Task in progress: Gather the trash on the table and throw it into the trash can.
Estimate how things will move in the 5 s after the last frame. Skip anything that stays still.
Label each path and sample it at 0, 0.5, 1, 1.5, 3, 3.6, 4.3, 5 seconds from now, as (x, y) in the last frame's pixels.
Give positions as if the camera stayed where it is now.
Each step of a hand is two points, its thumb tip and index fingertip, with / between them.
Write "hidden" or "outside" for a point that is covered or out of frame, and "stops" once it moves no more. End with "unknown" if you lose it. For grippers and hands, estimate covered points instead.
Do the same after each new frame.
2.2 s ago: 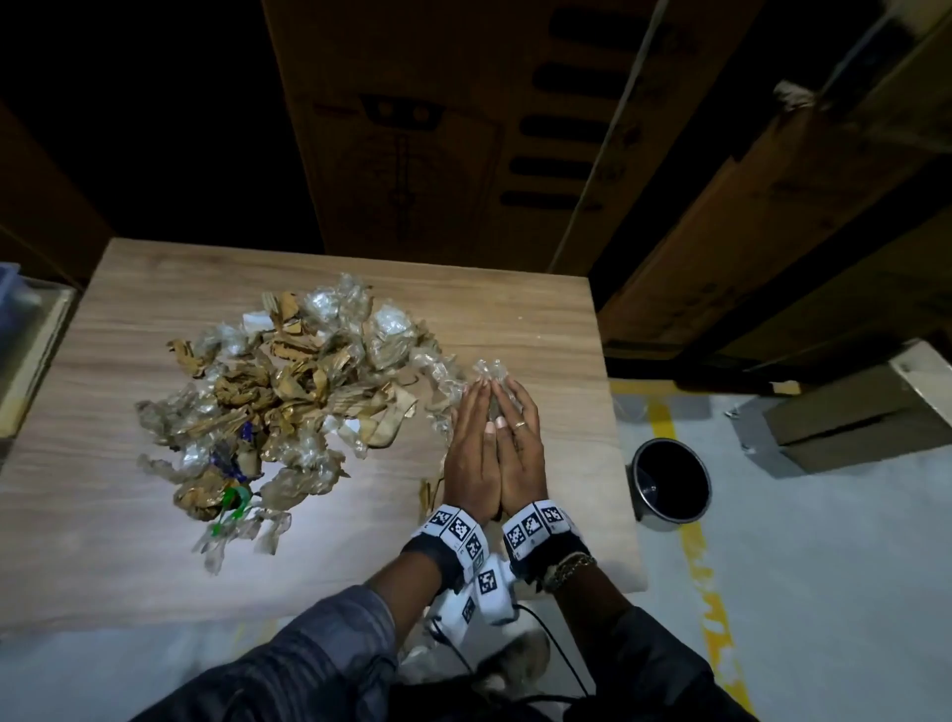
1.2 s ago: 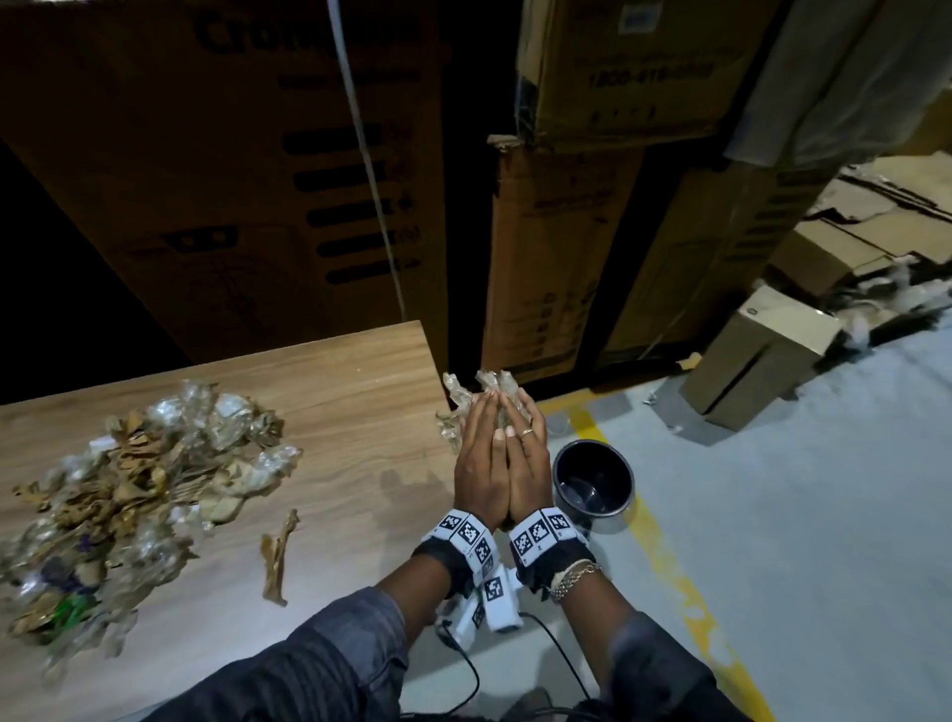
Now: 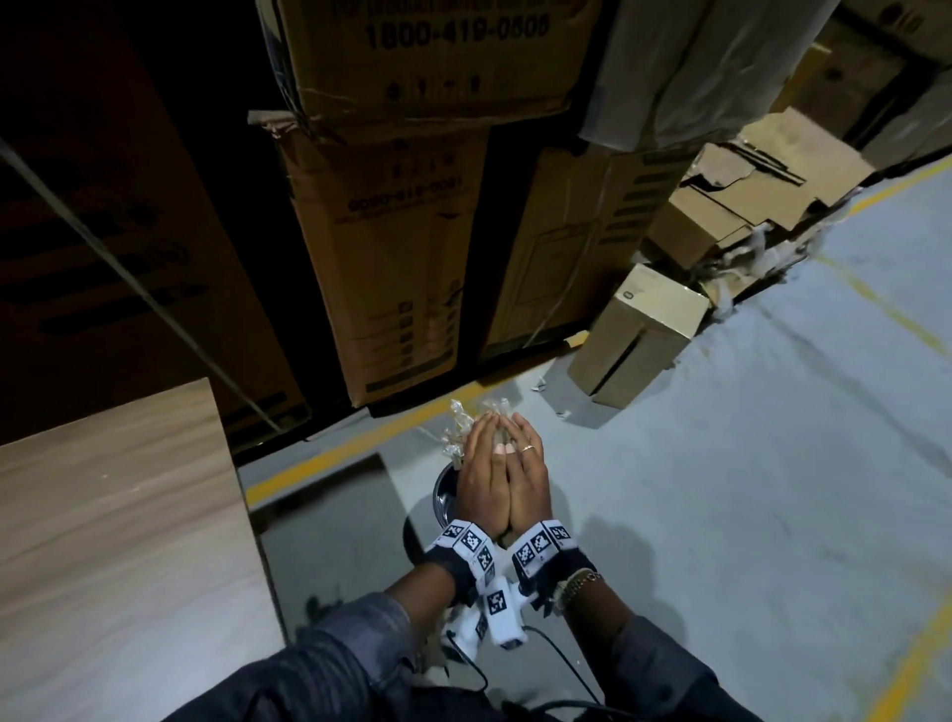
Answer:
bunch of clear plastic scraps: (485, 429) (489, 415) (486, 442) (474, 478) hidden hidden (320, 703) hidden
left hand: (494, 445)/(495, 417) (505, 420)/(498, 402) (501, 437)/(493, 426) (483, 473)/(480, 468) (391, 581)/(349, 566) outside outside outside
right hand: (506, 445)/(498, 418) (513, 425)/(502, 406) (510, 441)/(499, 429) (485, 473)/(476, 468) (414, 555)/(387, 520) outside outside outside

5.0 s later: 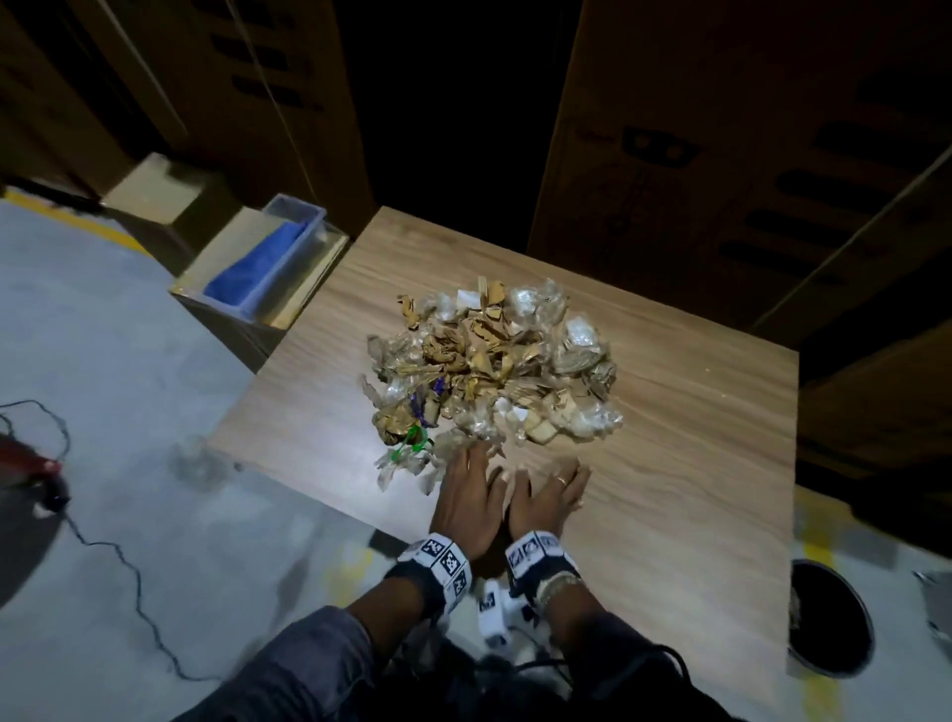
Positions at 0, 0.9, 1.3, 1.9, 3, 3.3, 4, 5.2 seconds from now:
bunch of crumpled brown paper, plastic and green wrapper: (424, 442) (458, 434) (487, 426) (487, 434) (506, 434) (508, 431) (500, 429) (508, 435)
left hand: (499, 469)/(493, 442) (462, 432)/(441, 400) (496, 419)/(471, 386) (513, 457)/(451, 415) (534, 448)/(516, 413) (528, 438)/(523, 406) (521, 444)/(512, 408) (516, 438)/(510, 412)
right hand: (522, 469)/(572, 460) (568, 396)/(593, 369) (533, 419)/(548, 380) (571, 404)/(582, 375) (551, 438)/(553, 413) (547, 430)/(538, 403) (532, 435)/(532, 402) (532, 432)/(521, 414)

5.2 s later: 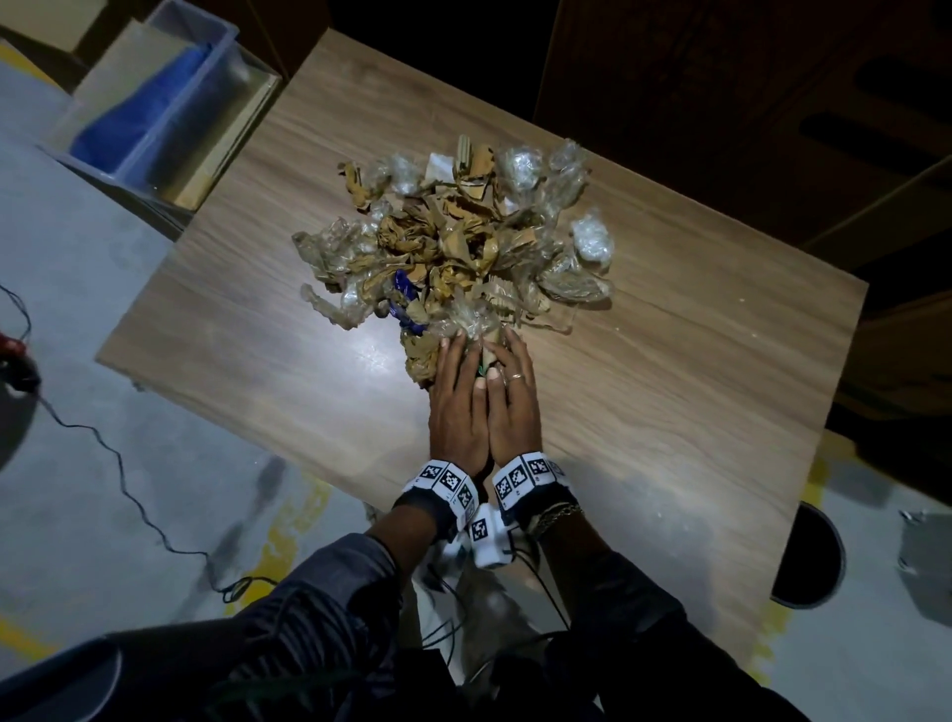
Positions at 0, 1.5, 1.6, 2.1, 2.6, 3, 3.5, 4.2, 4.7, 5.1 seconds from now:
bunch of crumpled brown paper, plastic and green wrapper: (470, 368) (523, 319) (536, 326) (610, 368) (746, 455) (938, 589) outside outside outside (945, 583)
left hand: (475, 376)/(473, 342) (509, 349)/(520, 294) (521, 353)/(532, 300) (610, 402)/(633, 350) (811, 547)/(839, 488) outside outside outside outside outside
right hand: (497, 369)/(487, 345) (525, 347)/(532, 299) (534, 354)/(543, 305) (627, 407)/(634, 360) (813, 546)/(834, 497) outside outside outside outside outside

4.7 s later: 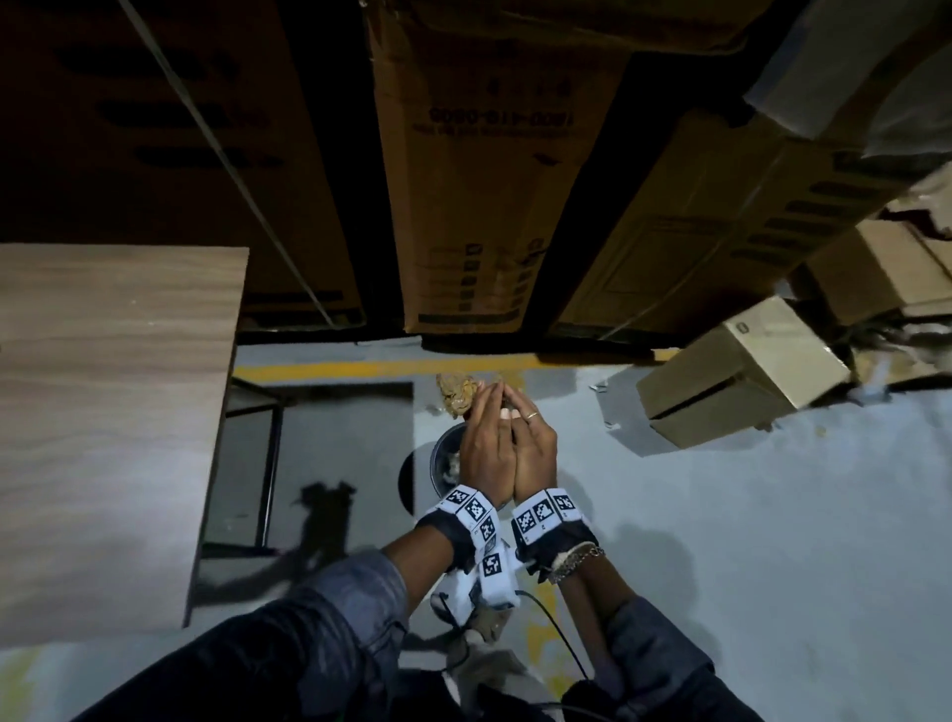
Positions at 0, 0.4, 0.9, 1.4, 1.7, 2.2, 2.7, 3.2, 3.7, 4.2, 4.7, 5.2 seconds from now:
bunch of crumpled brown paper, plastic and green wrapper: (483, 405) (482, 428) (478, 453) (465, 467) stops
left hand: (503, 410)/(498, 382) (501, 421)/(498, 403) (488, 446)/(485, 430) (485, 445)/(483, 428) (486, 446)/(483, 429) (431, 459)/(420, 432) (269, 522)/(226, 487) outside outside outside outside outside
right hand: (508, 411)/(502, 389) (508, 424)/(501, 409) (495, 451)/(489, 439) (501, 447)/(493, 438) (501, 446)/(491, 434) (459, 455)/(453, 427) (280, 498)/(272, 468) (19, 560)/outside outside outside outside outside

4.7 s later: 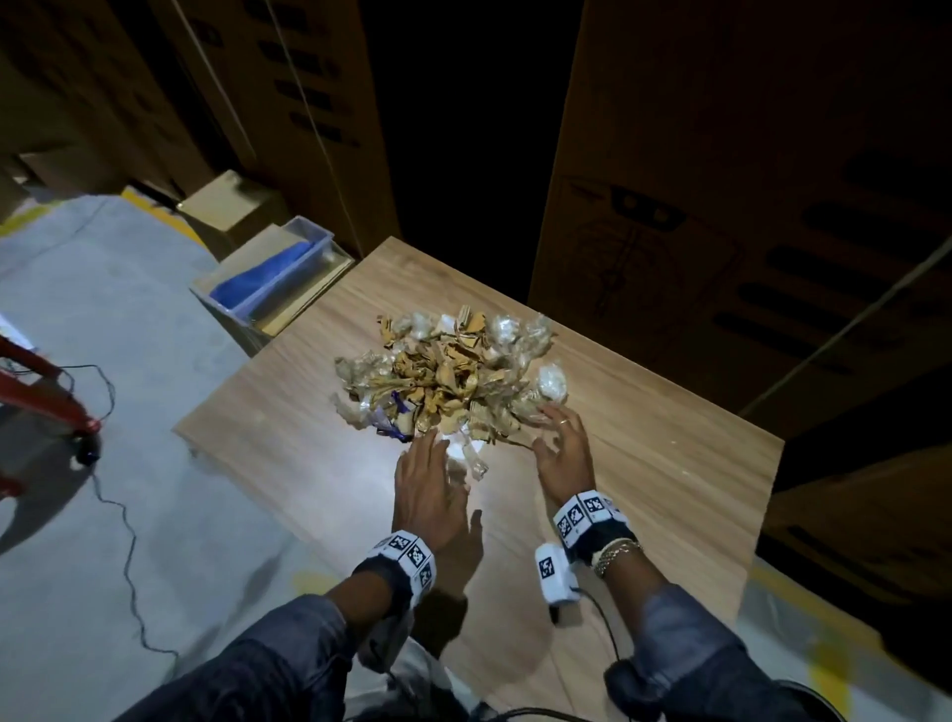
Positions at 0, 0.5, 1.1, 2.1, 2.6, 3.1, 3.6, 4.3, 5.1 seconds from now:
bunch of crumpled brownish plastic film: hidden (495, 417) (498, 441) (500, 483) (498, 484) (489, 485) (493, 491) (479, 500) (495, 496)
left hand: (460, 487)/(445, 440) (459, 473)/(452, 436) (462, 467)/(455, 428) (491, 467)/(484, 428) (471, 472)/(461, 437) (490, 483)/(483, 436) (492, 477)/(505, 444) (487, 507)/(490, 468) (491, 496)/(496, 460)
right hand: (538, 441)/(535, 408) (533, 352)/(529, 323) (535, 417)/(545, 392) (528, 464)/(534, 436) (542, 483)/(561, 448) (518, 478)/(532, 446) (507, 483)/(517, 454) (500, 490)/(505, 459) (508, 497)/(521, 466)

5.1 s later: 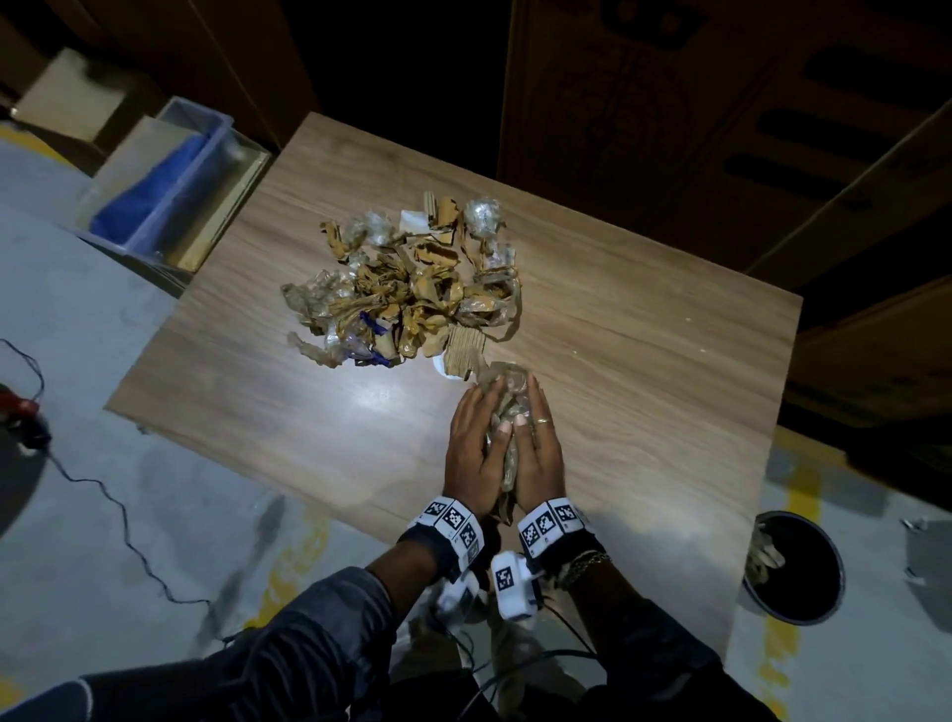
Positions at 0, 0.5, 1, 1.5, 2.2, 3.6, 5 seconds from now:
bunch of crumpled brownish plastic film: (507, 417) (562, 407) (593, 442) (596, 494) (825, 650) outside (855, 589)
left hand: (503, 418)/(502, 379) (556, 424)/(547, 371) (589, 455)/(591, 396) (594, 509)/(605, 438) (844, 677)/(857, 598) outside (867, 588)/(855, 566)
right hand: (521, 415)/(530, 378) (579, 421)/(590, 369) (612, 447)/(629, 390) (619, 500)/(637, 439) (845, 651)/(867, 610) outside (869, 584)/(853, 571)

